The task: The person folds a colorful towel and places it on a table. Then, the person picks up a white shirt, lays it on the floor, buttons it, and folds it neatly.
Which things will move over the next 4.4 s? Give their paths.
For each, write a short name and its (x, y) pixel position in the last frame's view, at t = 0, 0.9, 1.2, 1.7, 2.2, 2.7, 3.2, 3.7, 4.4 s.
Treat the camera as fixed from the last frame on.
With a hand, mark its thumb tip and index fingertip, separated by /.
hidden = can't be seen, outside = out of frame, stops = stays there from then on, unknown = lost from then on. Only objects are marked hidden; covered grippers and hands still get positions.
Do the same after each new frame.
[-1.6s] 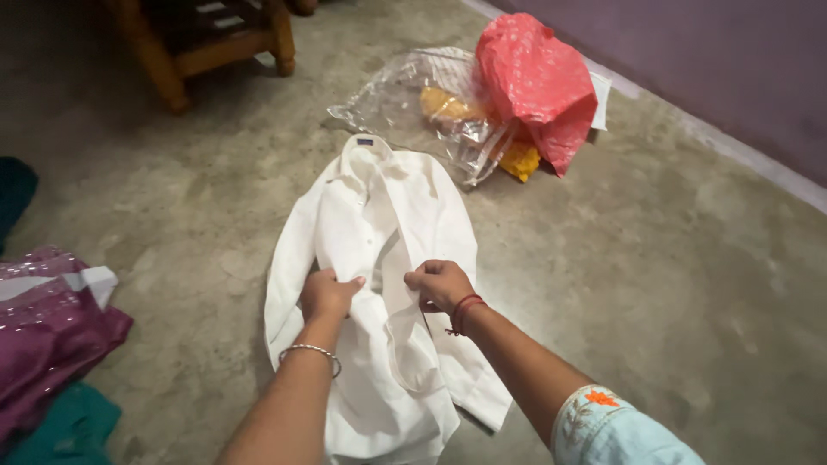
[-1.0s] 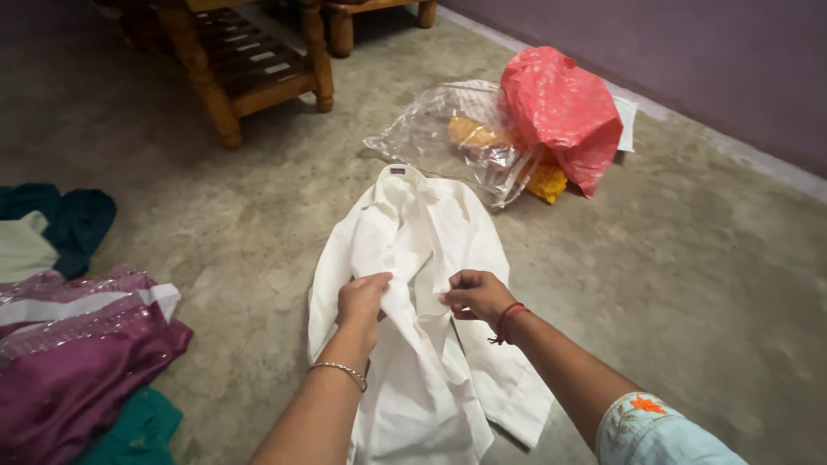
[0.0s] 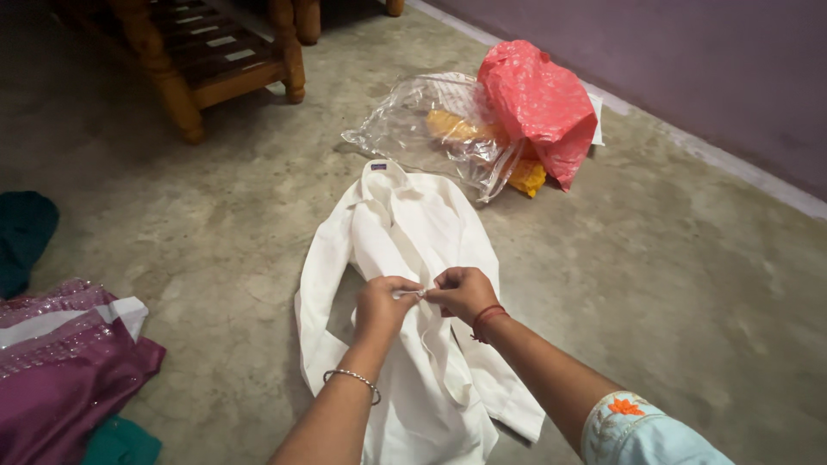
left hand: (418, 297)/(417, 290) (429, 296)/(422, 291) (425, 296)/(422, 268) (434, 288)/(432, 278) (436, 284)/(428, 279) (433, 284)/(434, 280) (429, 320)/(434, 309) (404, 297)/(401, 298) (398, 284)/(390, 281)
right hand: (425, 293)/(435, 294) (427, 292)/(434, 294) (428, 292)/(435, 293) (438, 285)/(445, 283) (441, 285)/(446, 286) (438, 297)/(441, 283) (445, 291)/(443, 284) (424, 292)/(427, 294) (429, 271)/(435, 275)

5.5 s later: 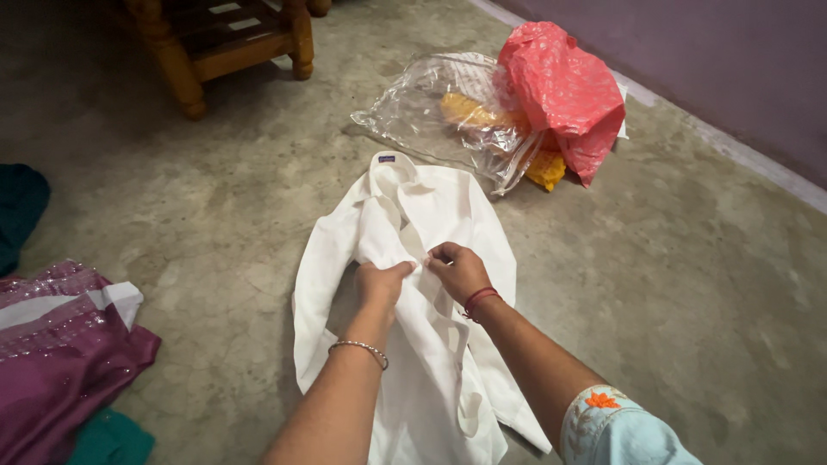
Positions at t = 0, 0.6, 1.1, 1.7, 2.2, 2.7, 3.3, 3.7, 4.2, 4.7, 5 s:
white long-sleeved shirt: (416, 313) (415, 312) (416, 313) (415, 313) (413, 309) (416, 315) (397, 319) (404, 311) (407, 295) (396, 297) (394, 301)
left hand: (415, 265)/(398, 262) (412, 265)/(398, 264) (415, 268)/(400, 271) (414, 259)/(423, 250) (421, 250)/(417, 248) (426, 246)/(423, 239) (391, 289)/(385, 287) (396, 261)/(392, 267) (388, 263)/(392, 259) (385, 246)/(385, 248) (388, 251)/(386, 253)
right hand: (429, 262)/(432, 259) (421, 270)/(427, 263) (417, 272)/(427, 259) (425, 265)/(429, 259) (428, 252)/(434, 249) (427, 251)/(430, 247) (413, 301)/(416, 301) (409, 308)/(413, 295) (424, 256)/(426, 259) (412, 254)/(416, 247) (411, 249)/(412, 253)

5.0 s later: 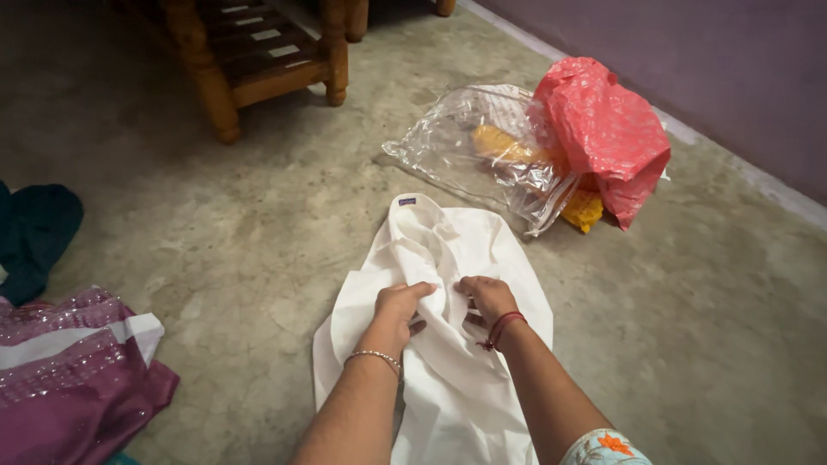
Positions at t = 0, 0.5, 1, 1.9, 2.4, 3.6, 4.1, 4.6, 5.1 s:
left hand: (435, 285)/(431, 287) (435, 286)/(427, 287) (435, 284)/(430, 281) (438, 284)/(432, 285) (435, 285)/(428, 291) (443, 279)/(440, 276) (449, 265)/(447, 261) (436, 282)/(440, 273) (425, 285)/(416, 280)
right hand: (459, 284)/(458, 288) (452, 287)/(454, 288) (451, 282)/(458, 287) (444, 288)/(454, 288) (441, 289)/(447, 289) (449, 280)/(454, 276) (452, 267)/(461, 273) (443, 291)/(443, 277) (444, 347)/(438, 322)

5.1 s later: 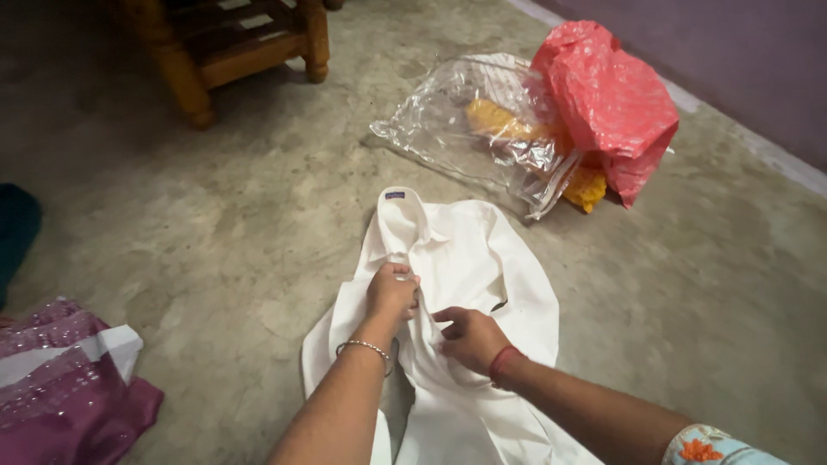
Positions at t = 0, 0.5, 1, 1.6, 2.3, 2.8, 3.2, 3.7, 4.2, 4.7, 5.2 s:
white long-sleeved shirt: (437, 338) (437, 337) (438, 341) (440, 339) (444, 326) stops
left hand: (419, 279)/(409, 273) (420, 293)/(414, 292) (419, 276)/(414, 282) (423, 266)/(420, 270) (413, 244)/(404, 240) (425, 257)/(422, 241) (427, 255)/(425, 246) (426, 255)/(425, 246) (430, 253)/(427, 240) (433, 252)/(433, 244) (434, 239)/(425, 225)
right hand: (441, 346)/(434, 318) (433, 279)/(437, 281) (440, 282)/(444, 284) (440, 272)/(440, 270) (439, 251)/(444, 252) (442, 249)/(444, 247) (435, 253)/(439, 252) (434, 253)/(438, 252) (434, 253)/(440, 243) (441, 259)/(447, 247) (444, 246)/(445, 242)

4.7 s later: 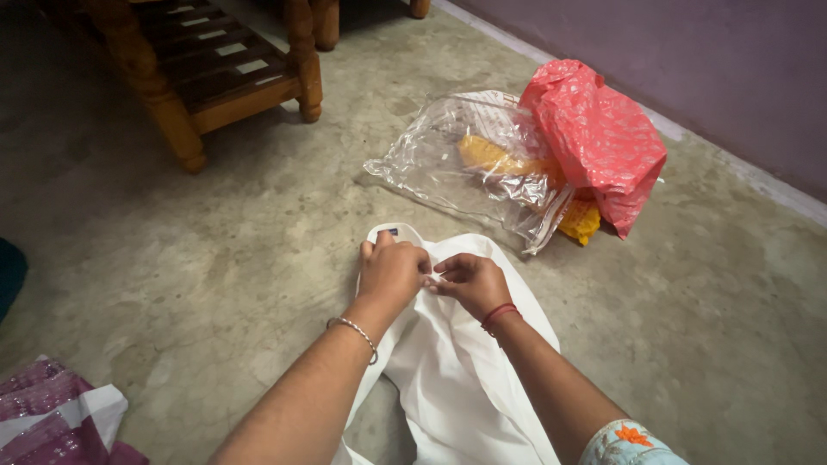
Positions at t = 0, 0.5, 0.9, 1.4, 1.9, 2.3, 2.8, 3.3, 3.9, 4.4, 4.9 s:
left hand: (425, 281)/(425, 274) (426, 269)/(416, 255) (432, 269)/(427, 270) (432, 280)/(432, 270) (435, 290)/(431, 282) (432, 288)/(429, 283) (425, 288)/(423, 282) (432, 282)/(441, 261) (434, 256)/(427, 253) (429, 253)/(427, 251) (422, 254)/(424, 248)
right hand: (433, 288)/(439, 275) (436, 275)/(438, 270) (446, 270)/(441, 278) (444, 279)/(445, 283) (445, 287)/(450, 290) (437, 277)/(444, 283) (433, 284)/(439, 285) (435, 282)/(439, 273) (443, 256)/(450, 254) (436, 261)/(439, 253) (452, 249)/(439, 258)

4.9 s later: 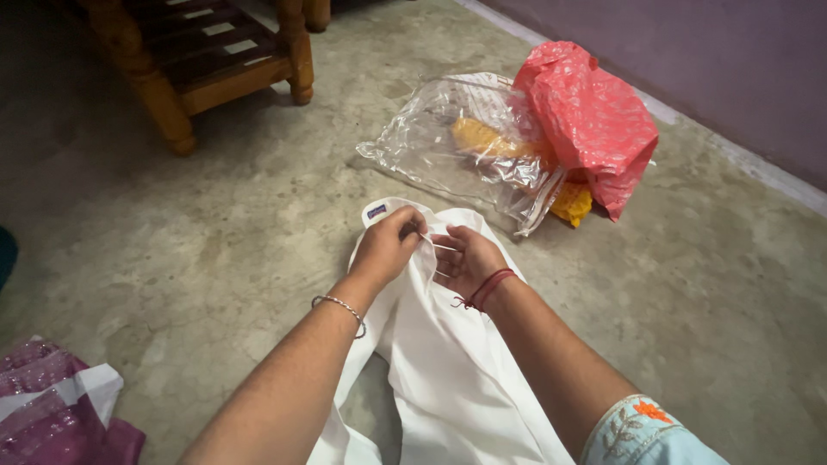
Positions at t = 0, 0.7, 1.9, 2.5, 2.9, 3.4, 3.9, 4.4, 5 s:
white long-sleeved shirt: (437, 338) (440, 339) (434, 345) (432, 347) (415, 322) (386, 307) (374, 248) (361, 246) (304, 27)
left hand: (418, 236)/(420, 230) (431, 241)/(425, 222) (420, 261)/(428, 253) (373, 231)/(379, 206) (407, 191)/(446, 144) (381, 178)/(442, 113) (259, 30)/outside (221, 19)/outside outside
right hand: (448, 231)/(435, 240) (445, 238)/(441, 241) (433, 229)/(426, 224) (424, 246)/(419, 243) (474, 239)/(458, 160) (415, 237)/(393, 188) (446, 92)/(441, 37) outside/(511, 14) outside

